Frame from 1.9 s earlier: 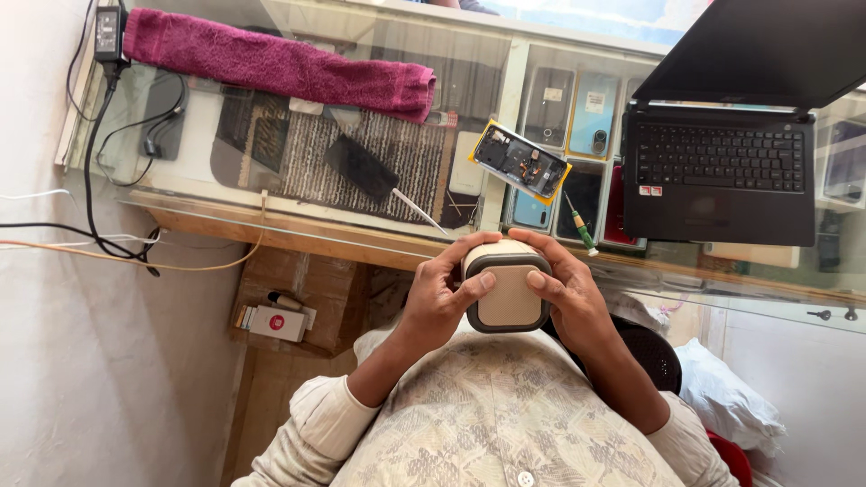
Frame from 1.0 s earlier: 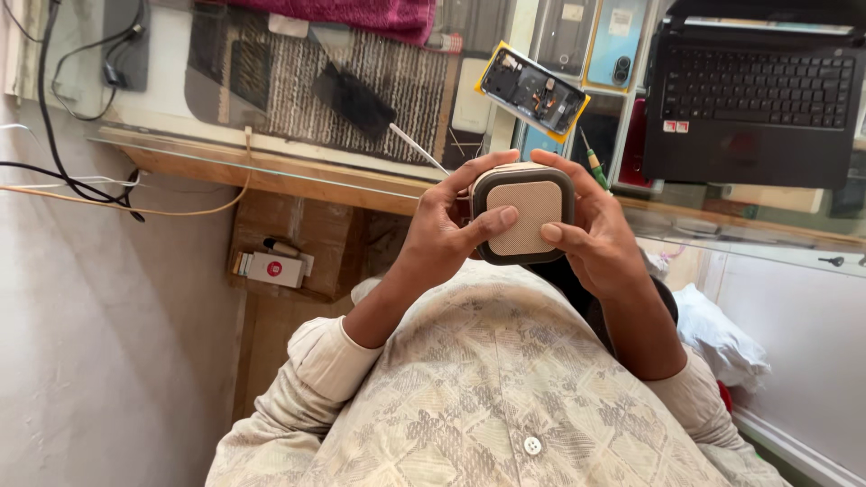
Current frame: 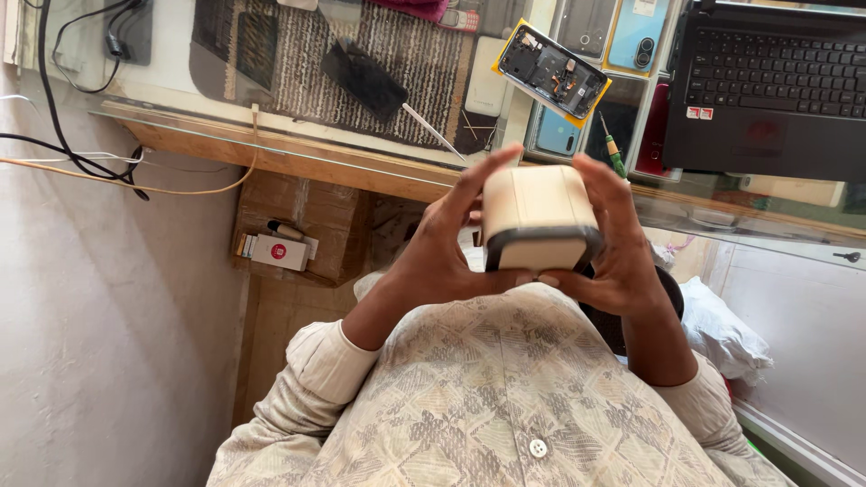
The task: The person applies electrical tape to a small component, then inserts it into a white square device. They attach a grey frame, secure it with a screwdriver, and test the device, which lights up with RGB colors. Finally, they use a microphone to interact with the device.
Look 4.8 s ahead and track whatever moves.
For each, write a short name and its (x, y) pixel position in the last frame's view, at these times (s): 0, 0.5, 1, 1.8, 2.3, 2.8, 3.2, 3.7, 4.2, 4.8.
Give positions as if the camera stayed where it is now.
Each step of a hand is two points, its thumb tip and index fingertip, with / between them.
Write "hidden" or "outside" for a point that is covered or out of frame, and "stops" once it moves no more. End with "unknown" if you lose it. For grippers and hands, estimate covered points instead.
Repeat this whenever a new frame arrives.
cream square RGB speaker: (539, 219) (521, 201) (527, 207) (568, 191) (565, 187) (498, 247) (422, 296) (257, 457) outside outside
left hand: (528, 276)/(503, 150) (494, 199)/(524, 187) (507, 198)/(533, 200) (534, 214)/(513, 141) (537, 232)/(491, 147) (505, 307)/(451, 226) (426, 341)/(396, 278) outside outside outside/(135, 459)
right hand: (538, 272)/(578, 154) (526, 243)/(549, 145) (532, 241)/(544, 142) (527, 239)/(627, 135) (539, 229)/(634, 123) (503, 300)/(534, 178) (435, 371)/(433, 240) (351, 327)/(344, 278) (317, 324)/(310, 307) (250, 272)/(259, 262)

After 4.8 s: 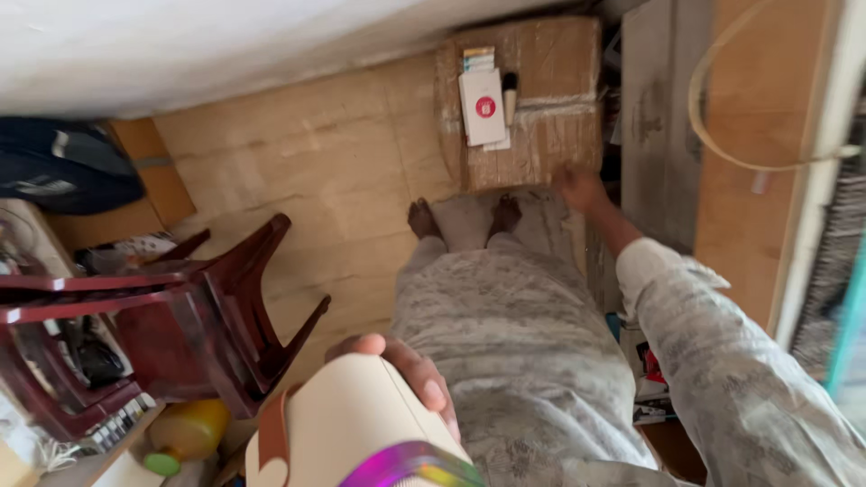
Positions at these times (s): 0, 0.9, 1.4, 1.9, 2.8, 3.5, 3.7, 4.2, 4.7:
cream square RGB speaker: (359, 433) (373, 348) (434, 385) outside outside outside outside outside outside
cream microphone with black head: (509, 97) (535, 129) (615, 270) (757, 466) outside outside outside outside outside
left hand: (277, 396)/(372, 329) (331, 329)/(372, 288) (344, 380)/(407, 307) outside outside outside outside outside outside
right hand: (531, 169)/(539, 167) (511, 105)/(517, 101) (643, 315)/(638, 292) outside outside outside outside outside outside

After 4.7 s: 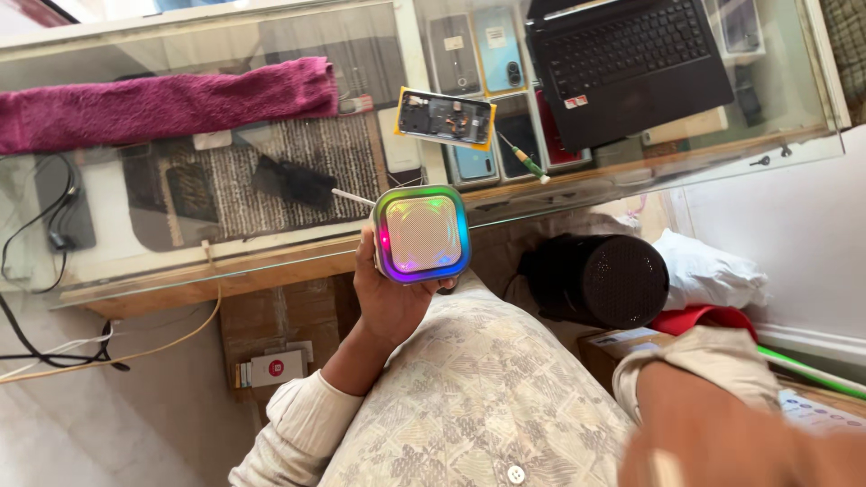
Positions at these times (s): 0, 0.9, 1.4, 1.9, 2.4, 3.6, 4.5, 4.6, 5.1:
cream square RGB speaker: (421, 234) (410, 258) (413, 260) (301, 263) (317, 276) (266, 215) (268, 197) (265, 194) (251, 218)
cream microphone with black head: (666, 469) hidden hidden hidden hidden hidden hidden hidden (343, 232)
left hand: (360, 227)/(424, 214) (347, 257)/(409, 220) (350, 258)/(394, 209) (271, 289)/(311, 249) (285, 298)/(318, 264) (219, 227)/(279, 207) (223, 207)/(283, 192) (222, 205)/(281, 192) (196, 237)/(254, 208)
right hand: (778, 472)/(708, 398) (611, 477)/(589, 477) (633, 480)/(609, 460) (646, 462)/(626, 448) (629, 426)/(601, 427) (346, 405)/(354, 399) (357, 398)/(374, 397) (352, 405)/(370, 401) (345, 232)/(335, 197)

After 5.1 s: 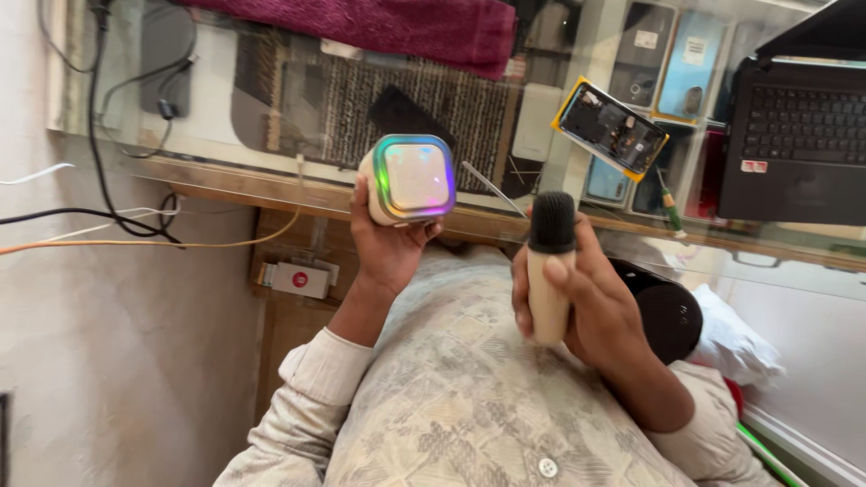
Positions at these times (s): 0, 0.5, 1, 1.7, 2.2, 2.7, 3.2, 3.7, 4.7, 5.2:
cream square RGB speaker: (409, 179) (420, 173) (468, 179) (476, 221) (470, 220) (462, 214) (454, 219) (393, 217) (326, 246) (328, 261)
cream microphone with black head: (549, 265) (614, 273) (667, 339) outside (781, 331) (701, 263) (683, 445) (570, 202) (591, 55) (609, 32)
left hand: (352, 180)/(412, 167) (364, 178)/(429, 164) (412, 176)/(469, 164) (420, 216)/(472, 184) (413, 219)/(468, 187) (405, 216)/(463, 186) (394, 220)/(459, 196) (343, 234)/(406, 211) (276, 261)/(336, 234) (279, 277)/(320, 243)
right hand: (563, 273)/(544, 218) (624, 309)/(614, 240) outside outside/(813, 461) (818, 410)/(803, 271) (768, 310)/(702, 207) (685, 475)/(677, 480) (553, 212)/(574, 179) (571, 61)/(573, 28) (452, 275)/(443, 263)

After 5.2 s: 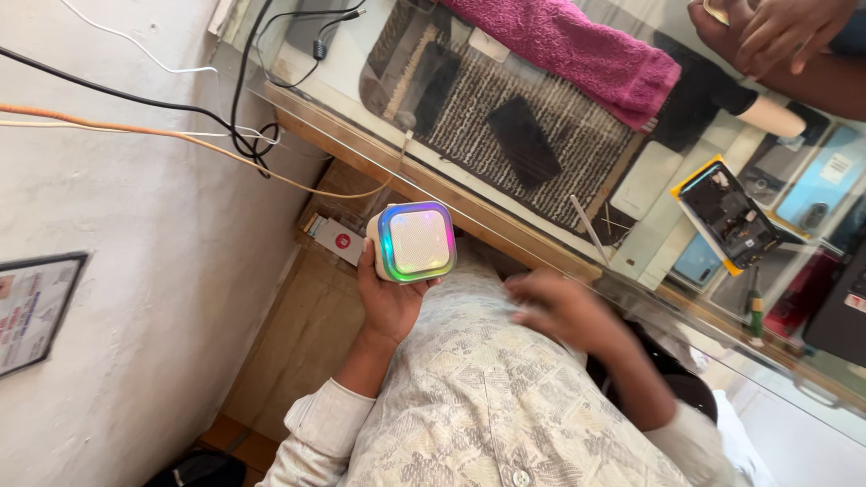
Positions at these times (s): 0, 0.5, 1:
cream square RGB speaker: (411, 242) (390, 266) (375, 256)
left hand: (363, 240)/(409, 222) (338, 255)/(380, 230) (321, 244)/(373, 215)
right hand: (521, 298)/(514, 283) (498, 179)/(547, 142) (495, 179)/(545, 143)

